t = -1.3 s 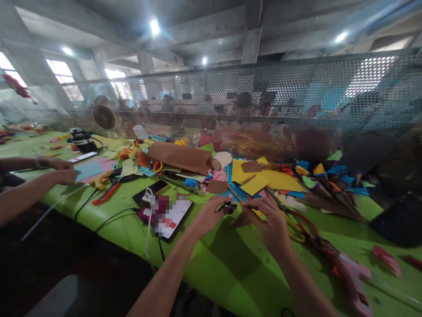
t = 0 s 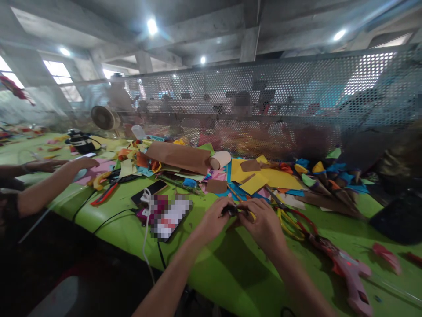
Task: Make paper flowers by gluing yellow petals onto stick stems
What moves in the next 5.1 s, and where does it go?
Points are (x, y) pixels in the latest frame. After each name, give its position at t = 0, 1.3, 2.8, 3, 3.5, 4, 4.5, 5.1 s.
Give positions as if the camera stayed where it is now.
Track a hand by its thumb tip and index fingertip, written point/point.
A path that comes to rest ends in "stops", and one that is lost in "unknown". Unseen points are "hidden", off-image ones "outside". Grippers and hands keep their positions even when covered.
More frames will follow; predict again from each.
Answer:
black clay lump: (229, 210) (219, 200) (216, 198) stops
left hand: (228, 215)/(235, 211) (215, 208)/(223, 197) (237, 198)/(238, 199) (234, 195)/(235, 201) (240, 198)/(240, 197) (239, 198)/(237, 193) (252, 200)/(270, 194) (227, 192)/(234, 181)
right hand: (241, 211)/(238, 210) (244, 206)/(245, 206) (249, 202)/(250, 201) (249, 203)/(247, 200) (245, 206)/(239, 201) (255, 200)/(251, 190) (256, 191)/(253, 171) (217, 203)/(218, 183)

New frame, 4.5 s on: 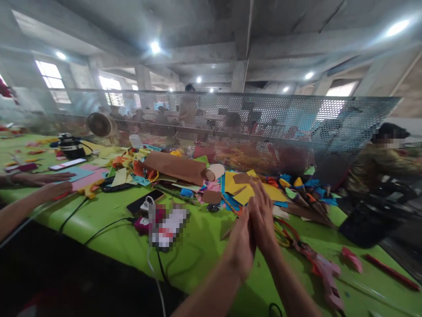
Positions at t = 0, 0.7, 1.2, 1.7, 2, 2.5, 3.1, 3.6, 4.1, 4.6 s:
brown paper cone with yellow top: (229, 231) (229, 231) (229, 231) (236, 219) (241, 218) (243, 209) (244, 210) (242, 210) stops
tiny black clay ball: hidden hidden (215, 209) (250, 200) (251, 208) (249, 195) (248, 195) (245, 196) stops
left hand: (247, 207)/(262, 202) (226, 201)/(232, 191) (210, 198)/(224, 195) (243, 226)/(236, 208) (239, 231)/(237, 224) (246, 223)/(238, 214) (242, 211)/(238, 215) (240, 210)/(237, 217) stops
right hand: (251, 200)/(248, 182) (218, 209)/(218, 192) (223, 213)/(221, 208) (247, 204)/(249, 204) (251, 210)/(252, 211) (249, 214)/(248, 215) (247, 215)/(246, 218) (245, 216)/(244, 217) (243, 217)/(241, 219) (243, 217)/(243, 216)

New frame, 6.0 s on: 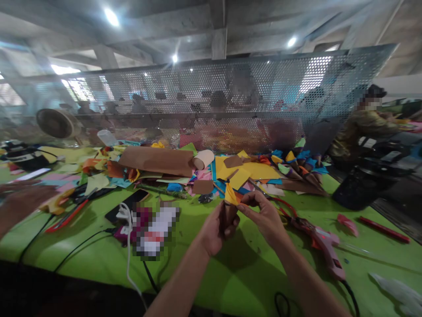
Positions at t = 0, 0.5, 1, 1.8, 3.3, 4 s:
brown paper cone with yellow top: (230, 206) (232, 206) (234, 205) (235, 203) (221, 198) (221, 198)
tiny black clay ball: (228, 180) (235, 181) (238, 181) (240, 181) (222, 175) (219, 175)
left hand: (227, 198)/(235, 211) (229, 201)/(231, 208) (227, 200)/(231, 207) (230, 201)/(231, 203) (219, 195)/(221, 199) (217, 196)/(219, 200)
right hand: (238, 204)/(243, 203) (237, 204)/(243, 201) (238, 202)/(246, 199) (239, 203)/(248, 198) (224, 224)/(223, 218) (224, 223)/(223, 218)

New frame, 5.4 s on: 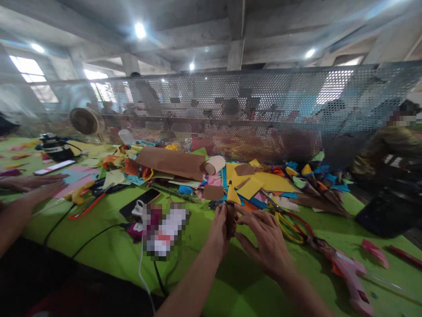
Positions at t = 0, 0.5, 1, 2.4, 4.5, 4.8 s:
brown paper cone with yellow top: (231, 206) (233, 206) (234, 205) (237, 202) (242, 210) (245, 210)
tiny black clay ball: (230, 182) (233, 182) (243, 185) (250, 187) hidden hidden
left hand: (227, 203)/(229, 210) (229, 202)/(230, 209) (236, 205)/(232, 205) (240, 211)/(233, 204) unknown
right hand: (239, 231)/(238, 226) (238, 231)/(238, 227) (239, 231)/(235, 224) (247, 228)/(240, 222) (246, 227)/(240, 220) (200, 231)/(194, 223)

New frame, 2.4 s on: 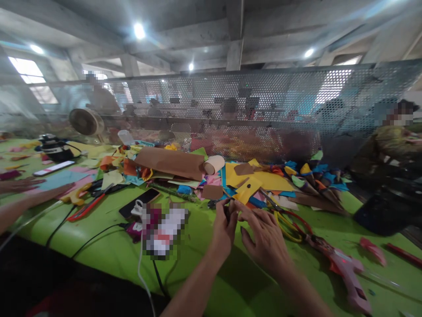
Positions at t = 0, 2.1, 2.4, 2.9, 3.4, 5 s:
brown paper cone with yellow top: (236, 202) (240, 209) (244, 209) (250, 211) (240, 207) (240, 207)
right hand: (245, 227)/(238, 221) (245, 226)/(239, 219) (199, 231)/(193, 223) (176, 242)/(167, 234) (236, 208)/(235, 201) (246, 226)/(239, 218)

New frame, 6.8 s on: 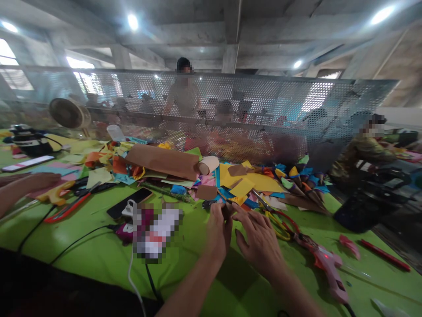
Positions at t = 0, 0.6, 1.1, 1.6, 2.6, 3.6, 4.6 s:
brown paper cone with yellow top: (233, 205) (232, 203) (231, 201) (231, 201) (231, 201) (230, 199) (246, 207)
tiny black clay ball: hidden (246, 193) (245, 190) (244, 188) (243, 184) (233, 180) (246, 187)
left hand: (228, 216)/(227, 210) (229, 216)/(226, 210) (231, 207)/(225, 209) (232, 210)/(225, 211) (232, 208)/(228, 209) (229, 204)/(229, 205) (238, 215)/(238, 228)
right hand: (240, 229)/(233, 221) (239, 229)/(233, 220) (239, 229)/(232, 219) (239, 230)/(230, 218) (239, 231)/(230, 218) (240, 230)/(231, 220) (242, 215)/(241, 217)

